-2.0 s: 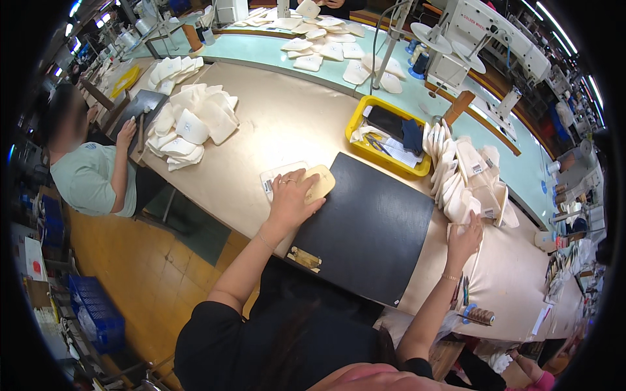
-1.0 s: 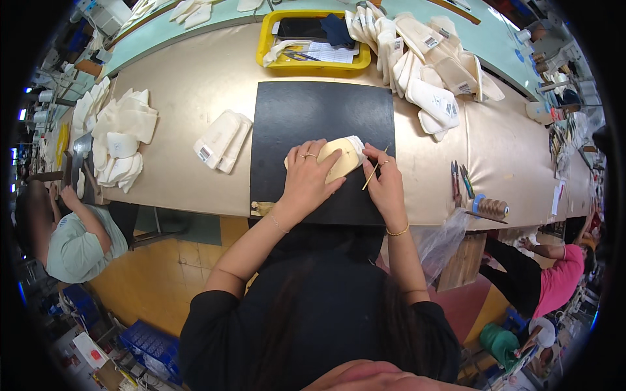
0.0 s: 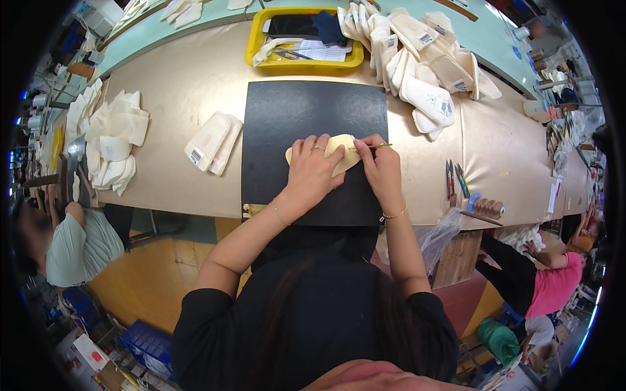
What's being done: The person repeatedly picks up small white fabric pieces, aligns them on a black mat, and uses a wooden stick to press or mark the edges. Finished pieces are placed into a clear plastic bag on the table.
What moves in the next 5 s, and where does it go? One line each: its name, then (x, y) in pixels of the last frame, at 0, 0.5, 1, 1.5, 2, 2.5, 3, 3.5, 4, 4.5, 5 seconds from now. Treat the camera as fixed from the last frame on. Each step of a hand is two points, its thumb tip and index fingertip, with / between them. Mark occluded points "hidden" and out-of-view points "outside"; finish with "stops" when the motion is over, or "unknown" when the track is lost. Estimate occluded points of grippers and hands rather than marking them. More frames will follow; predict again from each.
tan oval template: (325, 155) (320, 154) (327, 156) (328, 158) (326, 167) (330, 158) (211, 139) (205, 137) (232, 139) (271, 154) (311, 172)
thin wooden marking stick: (373, 147) (351, 151) (357, 153) (364, 155) (364, 164) (391, 159) (373, 156) (429, 98) (394, 123) (339, 163) (360, 162)
white fabric piece: hidden hidden hidden hidden hidden (333, 161) (217, 141) (213, 137) (217, 145) stops
white fabric piece: (427, 101) (427, 101) (427, 101) (427, 101) (427, 101) (427, 101) (427, 101) (422, 95) (406, 98) (341, 154) (331, 178)
left hand: (338, 175)/(343, 149) (335, 175)/(337, 152) (343, 177)/(344, 150) (343, 180)/(345, 152) (341, 185)/(341, 159) (344, 177)/(343, 145) (229, 144)/(207, 121) (219, 145)/(206, 123) (249, 151)/(232, 124) (287, 155)/(268, 128) (329, 192)/(325, 163)
right hand: (359, 142)/(360, 145) (342, 151)/(347, 149) (350, 150)/(354, 147) (356, 153)/(360, 150) (351, 159)/(355, 156) (375, 150)/(370, 147) (364, 142)/(362, 130) (408, 94)/(428, 85) (421, 100)/(433, 93) (332, 166)/(337, 154) (353, 161)/(351, 151)

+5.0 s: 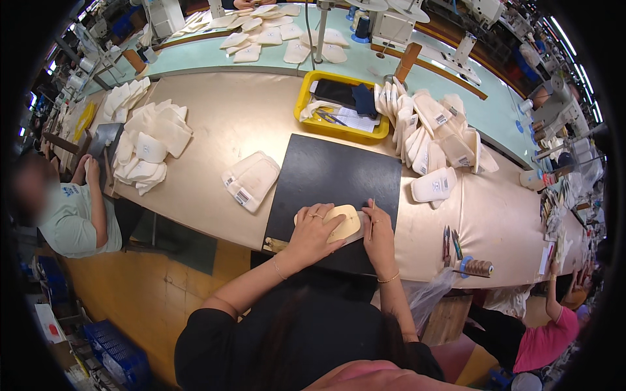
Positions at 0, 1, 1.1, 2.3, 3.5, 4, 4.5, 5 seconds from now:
thin wooden marking stick: (372, 220) (379, 239) (379, 239) hidden hidden (470, 278) (447, 283) (437, 280)
left hand: (342, 241)/(343, 216) (340, 248)/(348, 226) (340, 249)/(348, 227) (335, 245)/(345, 225) (336, 241)/(344, 221) (336, 249)/(332, 230) (338, 244)/(343, 221) (337, 240)/(345, 220)
right hand: (366, 219)/(366, 209) (374, 233)/(372, 228) (374, 233)/(372, 229) (350, 224)/(356, 223) (460, 277)/(529, 283) (436, 269)/(505, 262) (416, 264)/(459, 243) (406, 295)/(437, 278)

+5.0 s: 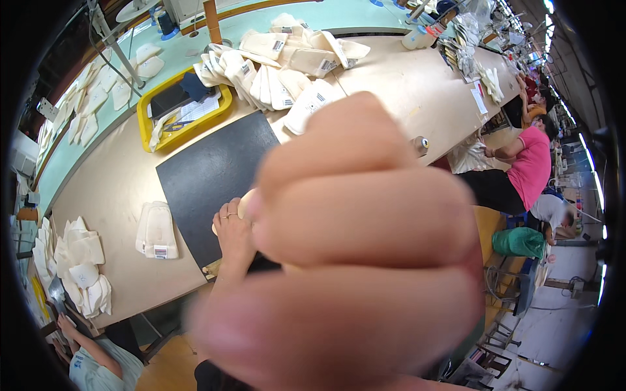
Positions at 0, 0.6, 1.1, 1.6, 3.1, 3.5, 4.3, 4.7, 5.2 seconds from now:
tan oval template: (238, 213) (230, 217) (224, 221) hidden (190, 224) (260, 230) (243, 207) stops
thin wooden marking stick: (270, 272) (257, 272) hidden hidden hidden (333, 138) (295, 180) (294, 182) (282, 177)
white fabric piece: (311, 105) (311, 105) (311, 105) (311, 105) (308, 106) (286, 137) (248, 193) (246, 199) hidden
left hand: (260, 222)/(253, 200) (261, 224)/(252, 203) (263, 224)/(253, 202) (266, 227)/(256, 203) (208, 230)/(187, 213) (280, 245)/(270, 218) (265, 216)/(252, 193) stops
right hand: (264, 296)/(245, 284) (251, 298)/(230, 290) (243, 303)/(227, 297) (217, 305)/(202, 300) (309, 128)/(303, 109) (308, 130)/(316, 104) (281, 180)/(274, 163) (281, 181)/(273, 167) (263, 178)/(267, 179)

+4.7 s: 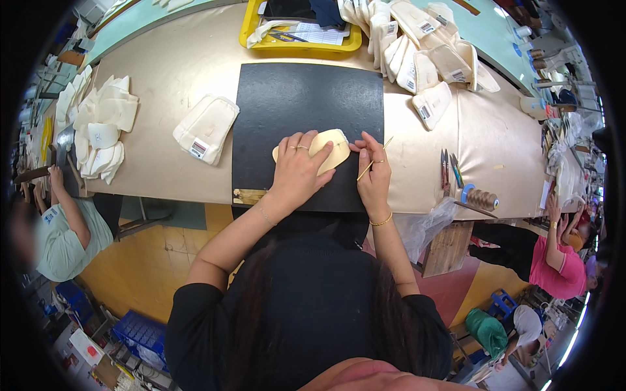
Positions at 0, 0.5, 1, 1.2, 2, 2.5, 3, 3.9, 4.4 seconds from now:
tan oval template: (313, 152) (313, 151) (314, 151) (313, 151) (276, 140) (216, 119) (253, 125) (238, 129) (269, 132)
thin wooden marking stick: (375, 159) (368, 149) (357, 138) (350, 139) (446, 104) (459, 104) (411, 152) (393, 163) (359, 151)
white fabric piece: (328, 150) hidden hidden hidden (203, 132) stops
white fabric piece: (431, 105) (431, 105) (431, 105) (431, 105) (432, 103) (430, 113) (354, 132) (325, 143) (317, 156)
left hand: (329, 171)/(331, 145) (328, 171)/(331, 145) (329, 171)/(333, 145) (330, 171)/(332, 145) (291, 154)/(283, 124) (235, 128)/(221, 103) (273, 143)/(257, 107) (262, 149)/(236, 110) (287, 152)/(273, 118)
right hand: (362, 150)/(363, 133) (351, 138)/(351, 140) (340, 139)/(347, 140) (337, 140)/(346, 142) (435, 97)/(444, 87) (453, 110)/(456, 107) (389, 132)/(394, 132) (372, 138)/(367, 133) (340, 144)/(345, 138)

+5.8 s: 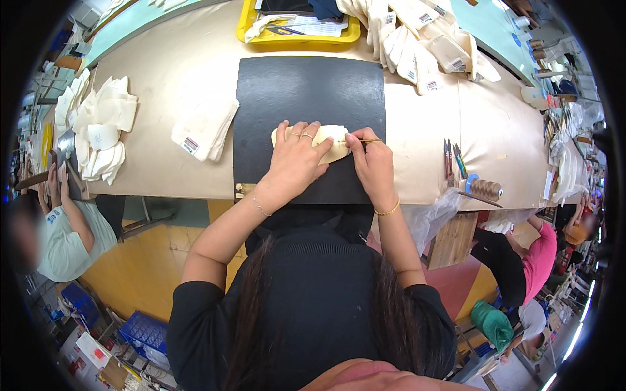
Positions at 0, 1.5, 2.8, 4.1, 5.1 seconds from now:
tan oval template: (311, 143) (288, 139) (297, 140) (319, 146) (317, 147)
thin wooden marking stick: (360, 141) (407, 123) (390, 142) (389, 157) (354, 135)
white fabric piece: (328, 138) (205, 127) stops
white fabric piece: hidden hidden (354, 134) (337, 140) (332, 139)
left hand: (321, 166)/(330, 141) (303, 157)/(300, 125) (312, 160)/(307, 128) (332, 167)/(335, 141) (335, 164)/(337, 139)
right hand: (347, 135)/(352, 141) (396, 103)/(400, 97) (376, 130)/(379, 133) (380, 137)/(372, 131) (342, 137)/(350, 138)

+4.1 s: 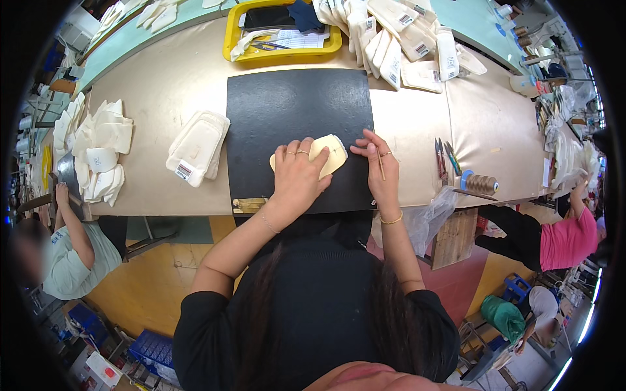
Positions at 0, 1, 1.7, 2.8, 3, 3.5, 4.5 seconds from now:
tan oval template: (311, 157) (309, 158) (289, 157) (273, 170) (287, 168) (302, 159) (302, 160)
thin wooden marking stick: (380, 162) (344, 143) (416, 91) (350, 166) (352, 158) (368, 167) (342, 145)
white fabric piece: (328, 150) (322, 149) (199, 148) stops
white fabric piece: (422, 76) (422, 76) (423, 76) (316, 166) (317, 163) (322, 153) hidden
left hand: (326, 177)/(326, 151) (328, 173)/(328, 149) (303, 173)/(297, 145) (298, 189)/(290, 160) (306, 186)/(302, 159) (318, 179)/(317, 155) (320, 179)/(320, 155)
right hand: (370, 143)/(361, 137) (332, 147)/(340, 147) (413, 79)/(409, 67) (338, 148)/(343, 153) (333, 148)/(338, 151) (362, 143)/(356, 134) (328, 148)/(334, 149)

